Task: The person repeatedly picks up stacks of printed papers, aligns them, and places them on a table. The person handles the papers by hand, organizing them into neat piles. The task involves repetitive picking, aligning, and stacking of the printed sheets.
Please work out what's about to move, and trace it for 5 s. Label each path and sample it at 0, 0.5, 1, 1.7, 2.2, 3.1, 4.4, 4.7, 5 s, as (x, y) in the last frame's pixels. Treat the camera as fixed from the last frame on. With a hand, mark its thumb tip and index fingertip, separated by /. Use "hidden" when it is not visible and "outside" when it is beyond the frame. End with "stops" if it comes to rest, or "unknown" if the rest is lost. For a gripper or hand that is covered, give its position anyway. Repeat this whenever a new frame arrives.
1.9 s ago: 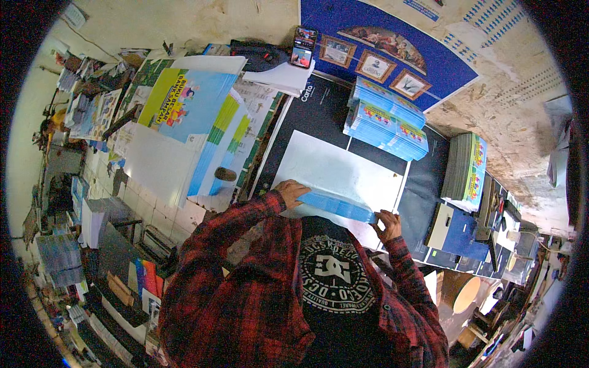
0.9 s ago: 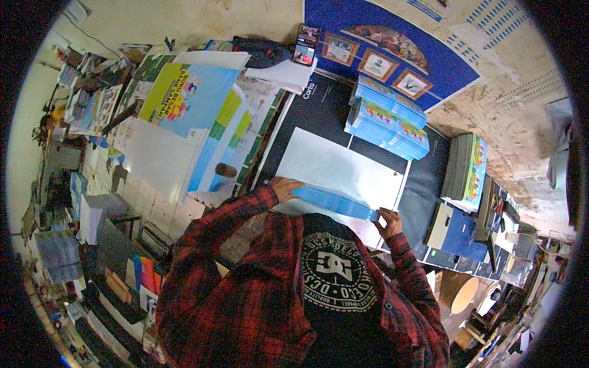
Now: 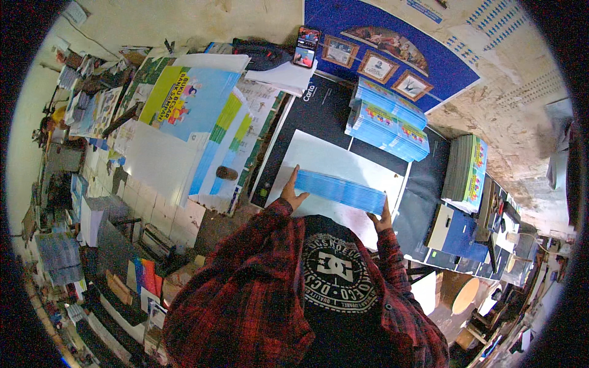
left hand: (308, 193)/(296, 164) (308, 192)/(295, 161) (309, 191)/(297, 161) (327, 199)/(332, 180) (322, 198)/(328, 184) (299, 192)/(301, 175) (303, 193)/(293, 165) (304, 193)/(302, 171) (305, 194)/(305, 176)
right hand: (366, 214)/(385, 193) (367, 207)/(383, 191) (367, 208)/(385, 190) (337, 201)/(343, 182) (355, 208)/(361, 193) (361, 206)/(368, 191) (334, 203)/(338, 181) (339, 193)/(337, 183) (339, 204)/(345, 186)

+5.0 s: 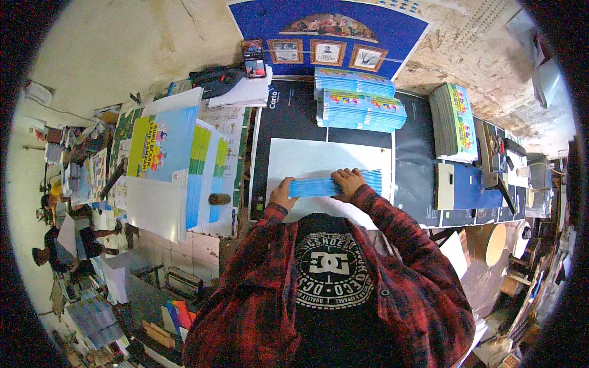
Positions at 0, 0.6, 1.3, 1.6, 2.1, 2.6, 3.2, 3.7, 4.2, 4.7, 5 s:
stack of blue printed booklets: (334, 185) (345, 144) (365, 144) stops
stack of green and blue printed booklets: (461, 121) (461, 121) (461, 121) (461, 121) (461, 121) (461, 121) (454, 123) (459, 125) (466, 127) (490, 132) (510, 145)
left hand: (298, 196)/(293, 179) (289, 171)/(265, 152) (278, 195)/(269, 185) (276, 234)/(269, 228) (292, 254)/(291, 245) (342, 272)/(340, 274) (408, 184)/(403, 176) (441, 141)/(429, 141) (445, 140)/(440, 144) (486, 150)/(481, 150) (474, 149)/(471, 153)
right hand: (333, 196)/(334, 176) (354, 158)/(359, 150) (366, 147)/(358, 148) (355, 158)/(351, 165) (364, 231)/(359, 230) (413, 229)/(413, 224) (469, 148)/(469, 156) (464, 156)/(470, 158) (467, 163)/(472, 161) (488, 167)/(495, 153) (507, 175)/(514, 166)

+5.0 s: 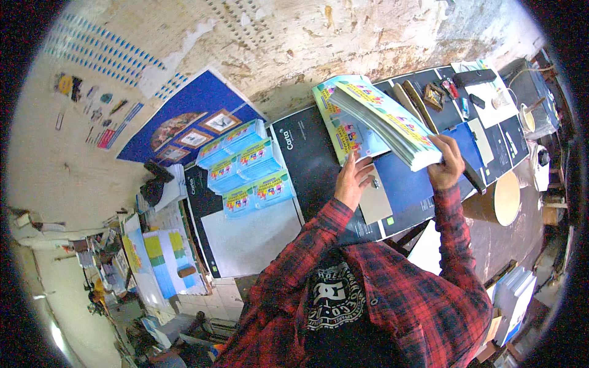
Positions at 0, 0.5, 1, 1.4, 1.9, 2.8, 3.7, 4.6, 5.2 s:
stack of green and blue printed booklets: (387, 124) (292, 189) (250, 241) (252, 241) (261, 250) (235, 247) (237, 261) (231, 253) (224, 251)
left hand: (347, 155)/(362, 153) (249, 197)/(263, 184) (243, 256)/(234, 246) (246, 251)/(244, 248) (257, 264)/(243, 253) (250, 255)/(241, 249) (242, 254)/(243, 251) (241, 252)/(238, 248) (229, 254)/(234, 248)
right hand: (429, 155)/(433, 136) (362, 242)/(360, 216) (275, 247)/(275, 235) (275, 247)/(280, 233) (286, 252)/(291, 242) (264, 276)/(254, 252) (252, 269)/(245, 256) (238, 263)/(235, 244) (231, 251)/(241, 243)

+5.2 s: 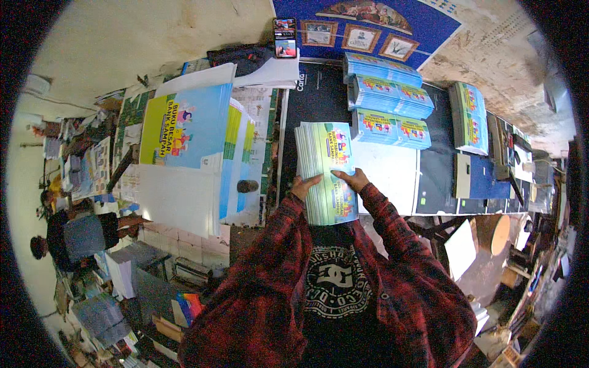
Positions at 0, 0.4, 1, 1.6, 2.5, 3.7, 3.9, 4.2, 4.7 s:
stack of green and blue printed booklets: (327, 173) (318, 173) (316, 175) (313, 175) (324, 171) (309, 176) (322, 170) stops
left hand: (316, 179)/(318, 175) (306, 183)/(310, 178) (306, 182)/(308, 179) (305, 181)/(305, 174) (312, 180)/(314, 176) (302, 182)/(303, 176) (313, 179)/(314, 172) stops
right hand: (336, 175)/(338, 171) (353, 174)/(364, 153) (327, 172)/(329, 173) (340, 169)/(338, 164) (334, 172)/(339, 167) (345, 169)/(355, 155) (341, 167)/(343, 157) (339, 170)/(340, 160) (343, 167)/(346, 157)

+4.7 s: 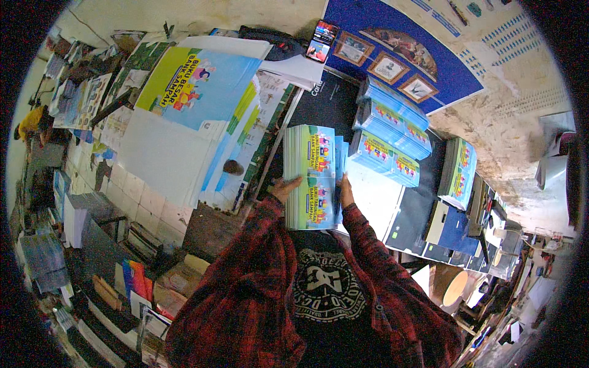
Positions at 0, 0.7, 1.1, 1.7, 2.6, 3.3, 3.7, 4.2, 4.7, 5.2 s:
stack of green and blue printed booklets: (310, 178) (311, 178) (312, 178) (315, 177) (316, 178) (307, 177) (296, 176) (287, 177) (305, 176) (292, 178)
left hand: (299, 181)/(300, 178) (294, 179)/(295, 176) (301, 181)/(303, 177) (301, 178)/(302, 176) (306, 182)/(305, 177) (292, 184)/(293, 177) (282, 181)/(284, 174) (274, 182)/(276, 177) (290, 180)/(297, 177) (283, 179)/(286, 172)
right hand: (331, 181)/(336, 173) (332, 183)/(339, 172) (326, 184)/(335, 170) (327, 180)/(335, 170) (330, 179)/(333, 173) (321, 182)/(342, 170) (322, 176)/(340, 175) (333, 179)/(350, 176) (320, 180)/(342, 162) (336, 181)/(346, 173)

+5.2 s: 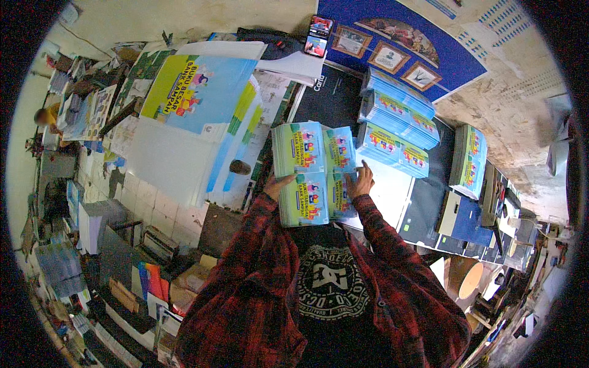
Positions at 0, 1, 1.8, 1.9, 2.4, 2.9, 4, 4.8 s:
stack of green and blue printed booklets: (300, 174) (305, 172) (321, 171) (315, 172) (320, 172) (321, 171) (321, 171) (310, 173)
left hand: (290, 175)/(294, 169) (292, 172)/(297, 171) (303, 172)/(307, 170) (294, 172)/(300, 171) (307, 173)/(309, 170) (311, 172)/(313, 171) (310, 172)/(313, 171) (307, 174)/(308, 170)
right hand: (345, 175)/(354, 166) (340, 178)/(354, 160) (336, 174)/(343, 160) (339, 174)/(345, 164) (337, 173)/(350, 159) (332, 173)/(348, 161) (335, 173)/(349, 160) (340, 175)/(352, 158)

